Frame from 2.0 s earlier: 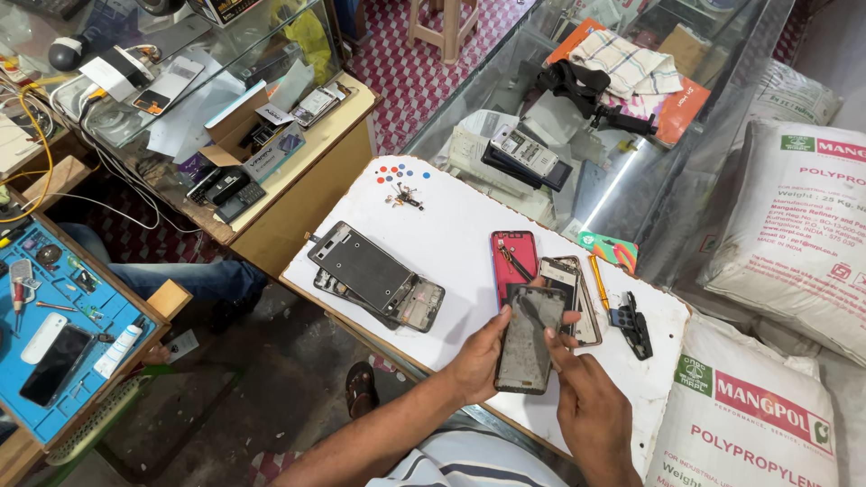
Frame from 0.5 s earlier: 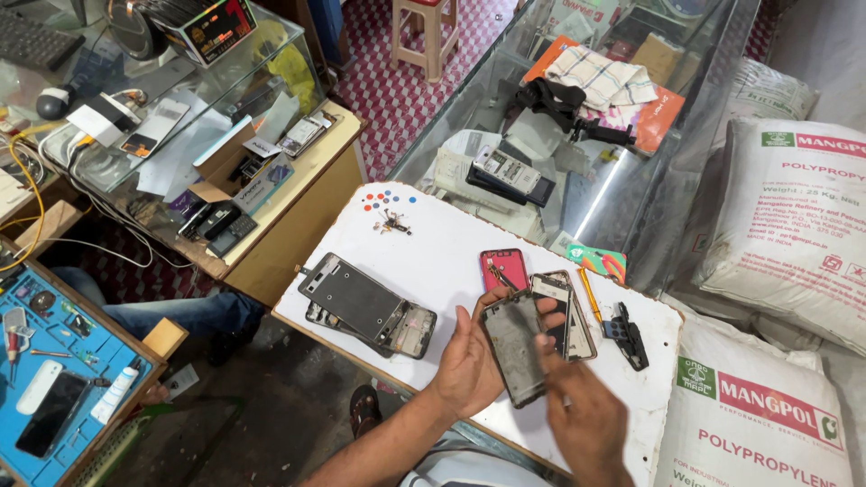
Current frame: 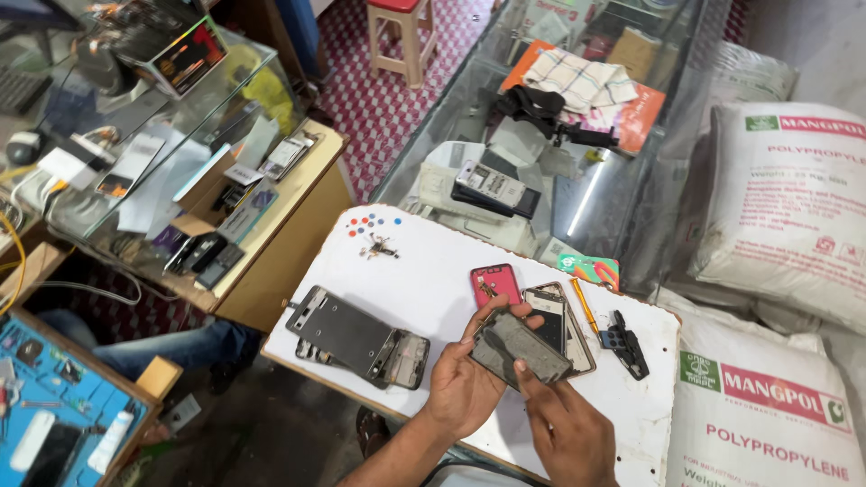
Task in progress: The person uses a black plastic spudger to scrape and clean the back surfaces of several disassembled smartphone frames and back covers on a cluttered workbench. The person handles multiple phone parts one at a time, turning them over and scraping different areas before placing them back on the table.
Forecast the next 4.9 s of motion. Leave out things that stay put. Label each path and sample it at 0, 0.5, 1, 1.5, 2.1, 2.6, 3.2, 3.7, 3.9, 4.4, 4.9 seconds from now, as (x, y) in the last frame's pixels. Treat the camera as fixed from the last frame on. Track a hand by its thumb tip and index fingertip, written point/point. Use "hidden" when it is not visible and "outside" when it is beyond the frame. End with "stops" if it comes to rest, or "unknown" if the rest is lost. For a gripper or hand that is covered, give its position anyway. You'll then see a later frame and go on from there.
gray smartphone frame with black rim: (520, 353) (528, 343) (530, 333) (530, 329) (512, 336) (515, 356) (504, 388) (499, 383) (497, 386) (496, 372) (512, 356)
black plastic spudger: (507, 354) (503, 355) (521, 337) (540, 343) (573, 329) (534, 352) (524, 384) (544, 357) (567, 352) (506, 381) (563, 357)
left hand: (468, 337)/(505, 299) (462, 323)/(490, 300) (475, 341)/(488, 303) (478, 350)/(478, 313) (440, 347)/(479, 313) (442, 358)/(483, 333) (435, 374)/(483, 366) (429, 378)/(487, 355) (427, 378)/(479, 360) (425, 372)/(465, 354) (434, 355)/(469, 335)
right hand: (533, 400)/(522, 364) (533, 384)/(530, 359) (543, 374)/(547, 361) (562, 379)/(561, 369) (589, 360)/(592, 344) (566, 379)/(568, 377) (522, 371)/(525, 368) (522, 377)/(525, 378) (533, 376)/(539, 377) (539, 394)/(545, 402) (575, 396)/(577, 393)

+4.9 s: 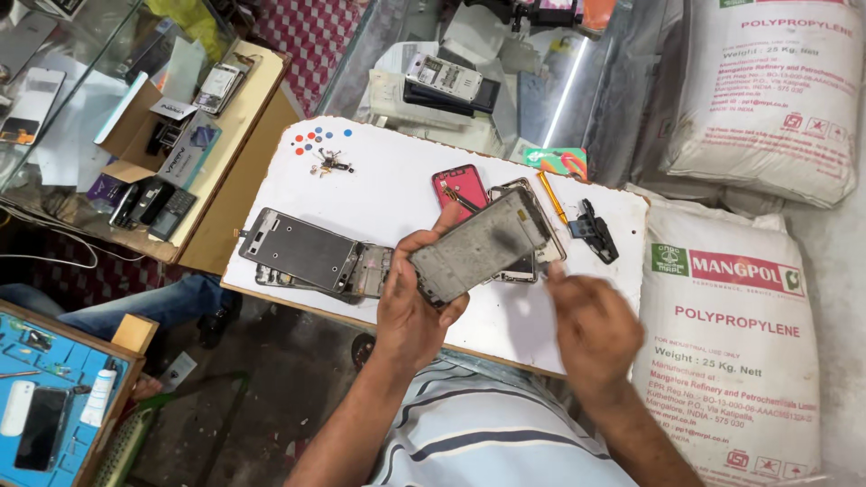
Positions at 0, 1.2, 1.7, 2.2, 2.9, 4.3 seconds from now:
gray smartphone frame with black rim: (478, 248) (494, 253) (481, 266) (470, 276) (485, 267) (499, 254)
black plastic spudger: (533, 243) (519, 254) (477, 302) (520, 258) (530, 247) (532, 238)
left hand: (395, 261)/(431, 235) (422, 273)/(463, 232) (396, 273)/(443, 256) (397, 290)/(441, 261) (417, 275)/(459, 242) (446, 276)/(486, 233)
right hand: (549, 280)/(550, 275) (549, 279)/(550, 262) (514, 308)/(519, 311) (544, 283)/(539, 267) (561, 280)/(550, 271) (580, 261)/(564, 249)

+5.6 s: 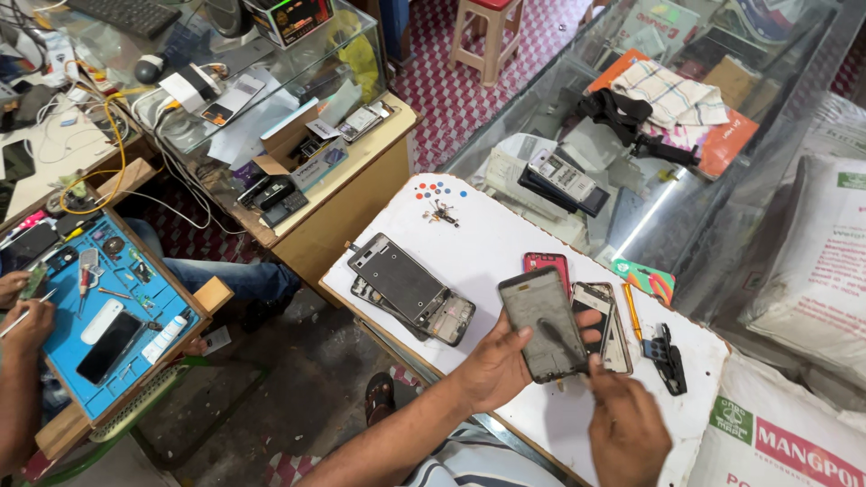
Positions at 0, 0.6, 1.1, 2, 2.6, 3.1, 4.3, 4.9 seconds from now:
gray smartphone frame with black rim: (544, 325) (524, 316) (510, 314) (527, 329) (545, 330) (552, 333) (557, 336) (561, 333)
black plastic spudger: (567, 346) (564, 352) (586, 353) (572, 356) (559, 355) (544, 363) (578, 341) (536, 336)
left hand: (529, 328)/(557, 291) (530, 322)/(537, 274) (517, 318)/(524, 276) (522, 325)/(540, 290) (474, 289)/(541, 274) (498, 301)/(542, 286) (496, 302)/(541, 289) (498, 313)/(538, 294)
right hand: (599, 386)/(596, 362) (588, 388)/(587, 379) (601, 390)/(606, 368) (601, 395)/(602, 377) (594, 395)/(592, 369) (576, 399)/(575, 374) (604, 380)/(607, 354) (566, 376)/(562, 341)

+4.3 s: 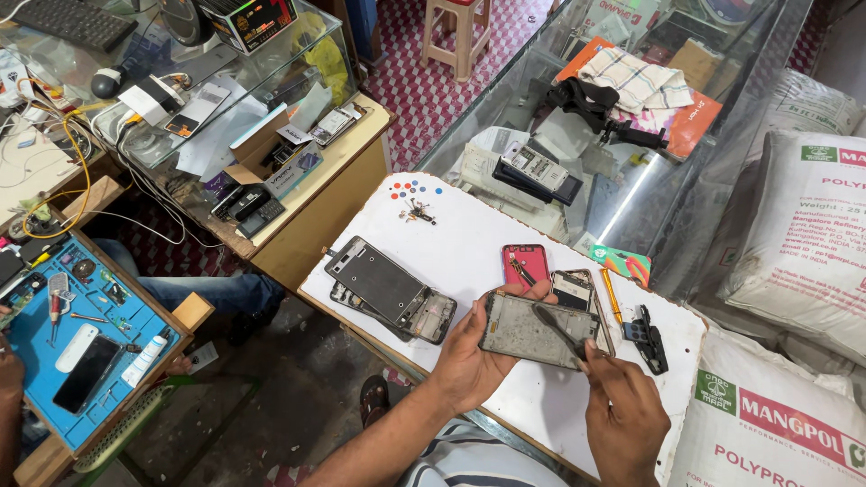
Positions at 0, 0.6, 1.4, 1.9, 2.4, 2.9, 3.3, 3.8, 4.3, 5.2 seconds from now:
gray smartphone frame with black rim: (539, 331) (542, 328) (532, 307) (534, 299) (547, 316) (543, 324) (543, 329) (527, 316) (533, 324) (547, 327)
black plastic spudger: (562, 334) (519, 332) (498, 341) (499, 340) (504, 337) (509, 346) (513, 350) (510, 375) (517, 362) (523, 355)
left hand: (475, 302)/(521, 285) (478, 313)/(518, 290) (453, 299)/(495, 291) (453, 289)/(497, 286) (465, 305)/(512, 300) (466, 310)/(511, 305) (469, 320)/(514, 315) (453, 314)/(498, 308) (463, 315)/(505, 315) (471, 320)/(514, 316)
right hand: (590, 371)/(590, 344) (551, 370)/(544, 335) (527, 379)/(522, 350) (526, 377)/(524, 354) (530, 373)/(529, 346) (533, 382)/(532, 355) (534, 380)/(536, 361) (536, 397)/(535, 376) (539, 389)/(540, 374) (538, 383)/(547, 375)

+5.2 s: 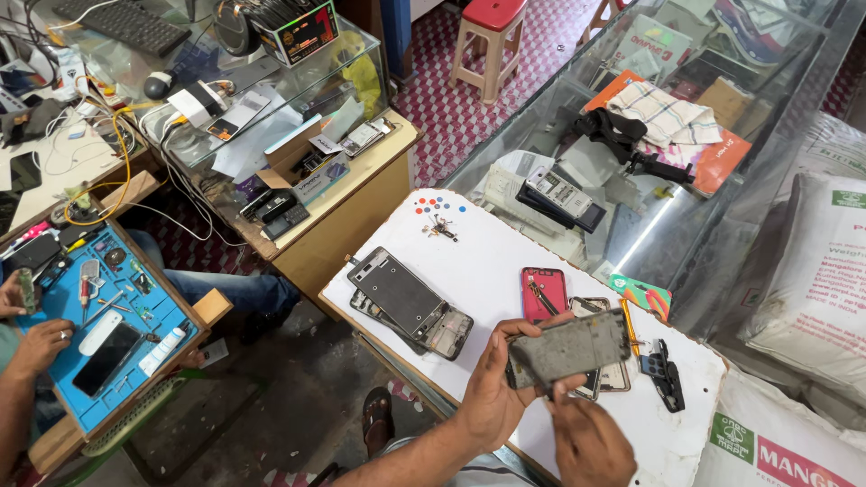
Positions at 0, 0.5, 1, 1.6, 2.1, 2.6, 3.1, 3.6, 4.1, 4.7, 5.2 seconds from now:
gray smartphone frame with black rim: (568, 348) (555, 334) (540, 318) (558, 325) (550, 324) (551, 328) (565, 341) (564, 345) (574, 351) (564, 350) (564, 351)
black plastic spudger: (539, 375) (517, 381) (521, 380) (537, 371) (572, 365) (565, 363) (532, 367) (523, 374) (551, 366) (573, 359) (628, 350)
left hand: (492, 334)/(535, 334) (481, 322)/(521, 321) (466, 315)/(511, 305) (483, 321)/(519, 314) (474, 313)/(521, 303) (475, 319)/(516, 312) (485, 328)/(530, 314) (485, 327)/(537, 318) (502, 332)/(543, 327) stops
right hand: (553, 404)/(563, 397) (535, 410)/(538, 396) (543, 409)/(545, 387) (563, 406)/(566, 401) (588, 402)/(587, 392) (590, 400)/(599, 377) (554, 405)/(552, 380) (540, 412)/(543, 381) (574, 397)/(580, 373) (588, 389)/(593, 385) (630, 382)/(644, 367)

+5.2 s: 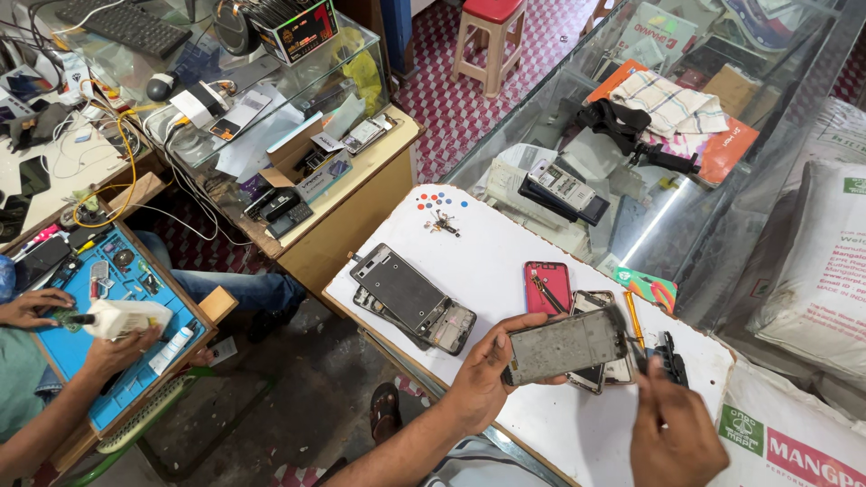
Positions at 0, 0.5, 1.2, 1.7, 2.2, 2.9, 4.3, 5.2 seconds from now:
gray smartphone frame with black rim: (567, 346) (569, 347) (568, 349) (556, 345) (555, 342) (563, 328) (571, 356) (561, 362)
black plastic spudger: (632, 345) (583, 349) (637, 342) (643, 362) (625, 369) (619, 362) (602, 364) (569, 350)
left hand: (500, 331)/(542, 320) (506, 330)/(549, 318) (505, 331)/(544, 325) (492, 315)/(534, 316) (489, 309)/(530, 312) (500, 308)/(534, 308) (540, 365)/(556, 330) (514, 318)/(558, 293)
right hand: (635, 377)/(648, 361) (606, 386)/(614, 375) (642, 376)/(653, 365) (651, 386)/(657, 382) (632, 407)/(643, 387) (626, 403)/(638, 388) (589, 406)/(597, 376) (581, 396)/(580, 374)

